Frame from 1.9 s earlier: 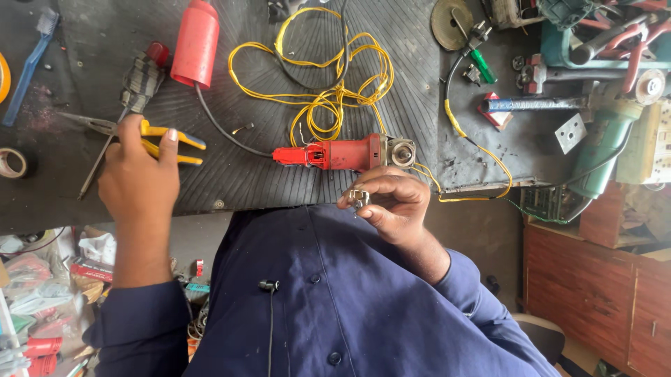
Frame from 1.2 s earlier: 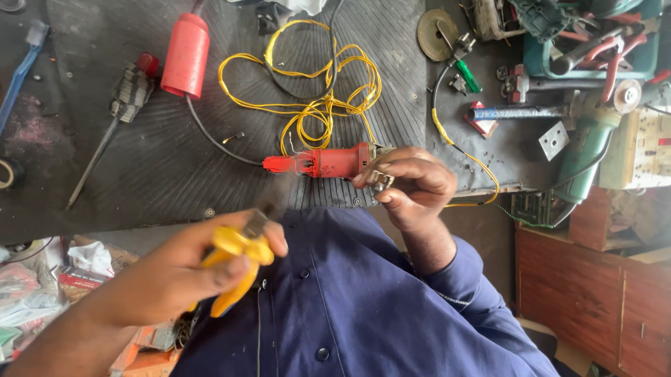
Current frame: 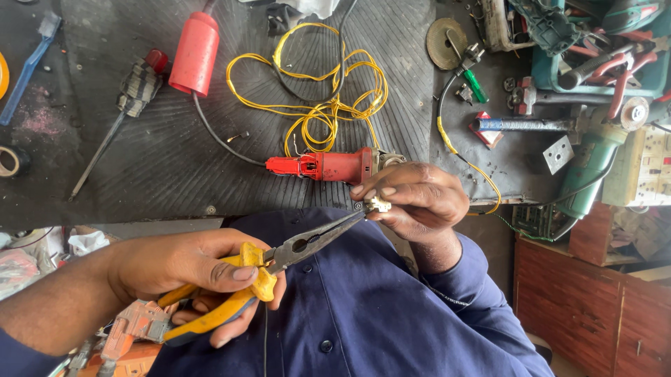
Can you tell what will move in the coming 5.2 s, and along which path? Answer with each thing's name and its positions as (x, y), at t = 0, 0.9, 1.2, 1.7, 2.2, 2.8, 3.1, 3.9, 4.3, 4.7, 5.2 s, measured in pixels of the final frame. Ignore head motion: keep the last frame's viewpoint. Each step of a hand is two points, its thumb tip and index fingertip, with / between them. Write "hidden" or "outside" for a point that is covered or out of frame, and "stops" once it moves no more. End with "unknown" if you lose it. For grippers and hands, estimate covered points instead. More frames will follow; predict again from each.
yellow-handled long-nose pliers: (266, 262) (267, 258) (269, 236) (272, 230) (267, 223) (255, 230) (237, 219) (180, 236) (156, 204) (180, 170) (255, 122)
small brass carbon brush holder: (377, 204) (359, 213) (351, 196) (349, 195) (354, 211) (348, 225) (325, 208) (224, 216) (185, 214) (190, 180) (246, 142)
left hand: (251, 272)/(267, 306) (253, 258)/(269, 300) (268, 248)/(269, 259) (252, 240)/(263, 205) (237, 232)/(262, 203) (259, 251)/(281, 218) (232, 246)/(257, 210) (213, 233)/(173, 220) (177, 227)/(149, 202) (192, 191)/(174, 174) (248, 137)/(242, 116)
right hand: (376, 214)/(384, 191) (355, 229)/(364, 203) (345, 209)/(353, 182) (346, 204)/(351, 189) (348, 223)/(355, 202) (339, 237)/(351, 217) (329, 217)/(337, 200) (250, 224)/(254, 206) (204, 224)/(212, 208) (262, 211)/(270, 190) (332, 176)/(356, 159)

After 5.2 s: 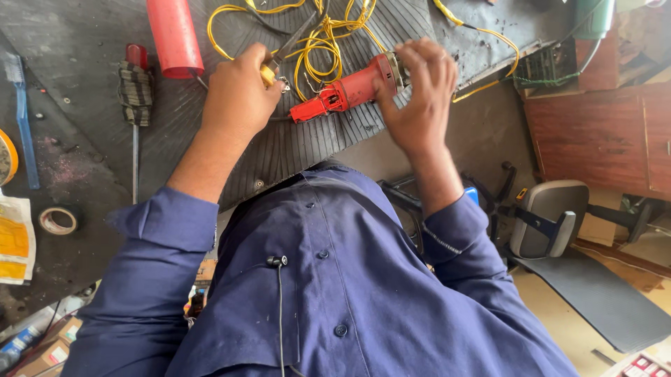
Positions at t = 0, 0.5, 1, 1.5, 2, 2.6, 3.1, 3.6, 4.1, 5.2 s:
yellow-handled long-nose pliers: (269, 69) (245, 38) stops
small brass carbon brush holder: (283, 85) (291, 77) (324, 79) (358, 81) (358, 73) hidden hidden hidden hidden hidden
left hand: (280, 81)/(266, 61) (266, 66)/(268, 46) (318, 77)/(312, 58) (365, 94)/(357, 73) (348, 97)/(343, 71) (356, 87)/(355, 79) (358, 83)/(354, 68) (358, 82)/(355, 67) (361, 87)/(355, 55) (356, 86)/(337, 52)
right hand: (379, 80)/(400, 48) (387, 88)/(394, 70) (390, 84)/(396, 67) (391, 83)/(397, 62) (375, 90)/(368, 75) (374, 86)/(364, 80) (371, 87)/(367, 61) (370, 90)/(368, 68) (373, 88)/(367, 58) (370, 83)/(366, 53)

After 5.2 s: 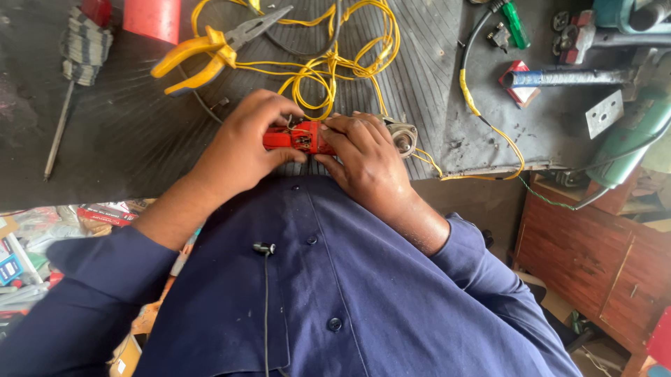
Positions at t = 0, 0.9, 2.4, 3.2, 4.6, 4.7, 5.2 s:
red angle grinder: (331, 137) (333, 129) (329, 135) (326, 121) stops
left hand: (303, 157)/(295, 115) (279, 168)/(279, 162) (267, 39)/(262, 42) (188, 118)/(175, 106) (317, 69)/outside (323, 94)/outside (190, 290)/(160, 146)
right hand: (318, 162)/(323, 132) (318, 173)/(295, 157) (339, 188)/(338, 183) unknown

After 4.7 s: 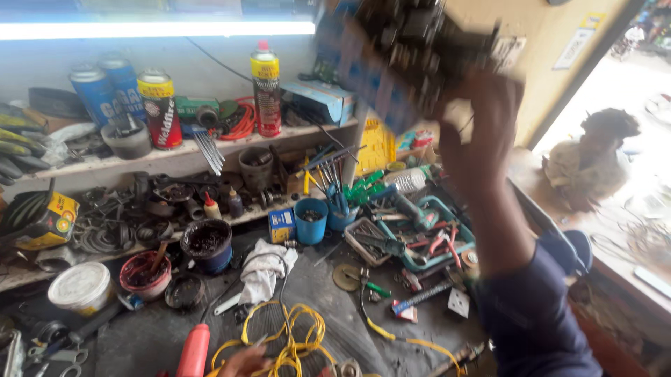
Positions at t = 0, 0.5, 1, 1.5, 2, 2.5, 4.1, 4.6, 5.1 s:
cardboard box of spare parts: (407, 58) outside outside outside outside outside hidden hidden hidden
left hand: (289, 345)/(265, 306) outside outside outside outside outside (250, 307)/(248, 286) (153, 305)/(127, 310) outside
right hand: (443, 113)/(455, 88) outside outside outside outside (324, 368)/(318, 350) unknown

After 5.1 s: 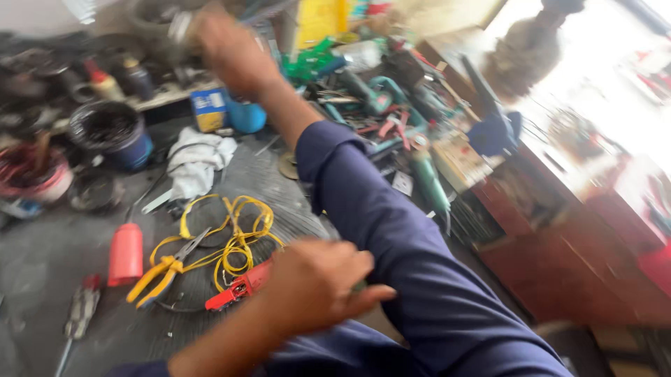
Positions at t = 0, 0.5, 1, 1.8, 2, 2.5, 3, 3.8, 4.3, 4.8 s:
yellow tester screwdriver: hidden (253, 230) (276, 292) (277, 266) (259, 283) (243, 281) (249, 282) (231, 274) (230, 279) (148, 298)
clear plastic screwdriver sleeve: hidden (255, 229) (275, 293) (284, 274) (271, 290) (257, 292) (265, 288) (299, 190) stops
left hand: (368, 279)/(341, 267) (207, 363)/(208, 359) (241, 314)/(235, 295) (255, 272)/(254, 253) (231, 278)/(231, 263) (208, 262)/(209, 259) (221, 273)/(230, 264) (220, 277)/(217, 267) (218, 283)/(219, 271) (154, 284)/(127, 266)

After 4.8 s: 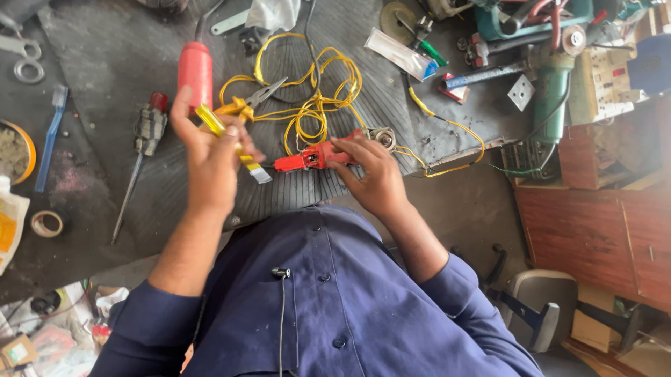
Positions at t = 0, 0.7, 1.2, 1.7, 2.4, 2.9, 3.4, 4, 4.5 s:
yellow tester screwdriver: (231, 141) (234, 176) (227, 188) (256, 178) (280, 164) (299, 166) (300, 187) (304, 193) (284, 184)
left hand: (239, 128)/(210, 97) (238, 177)/(237, 168) (232, 190)/(228, 184) (268, 176)/(261, 172) (305, 162)/(303, 157) (314, 158)/(311, 153) (306, 180)/(308, 168) (308, 182)/(310, 174) (296, 173)/(294, 167)
right hand: (331, 167)/(336, 140) (334, 166)/(322, 129) (336, 169)/(324, 135) (319, 175)/(324, 134) (336, 166)/(323, 151) (336, 170)/(323, 149) (336, 167)/(330, 149) (338, 162)/(326, 152) (332, 168)/(327, 134)

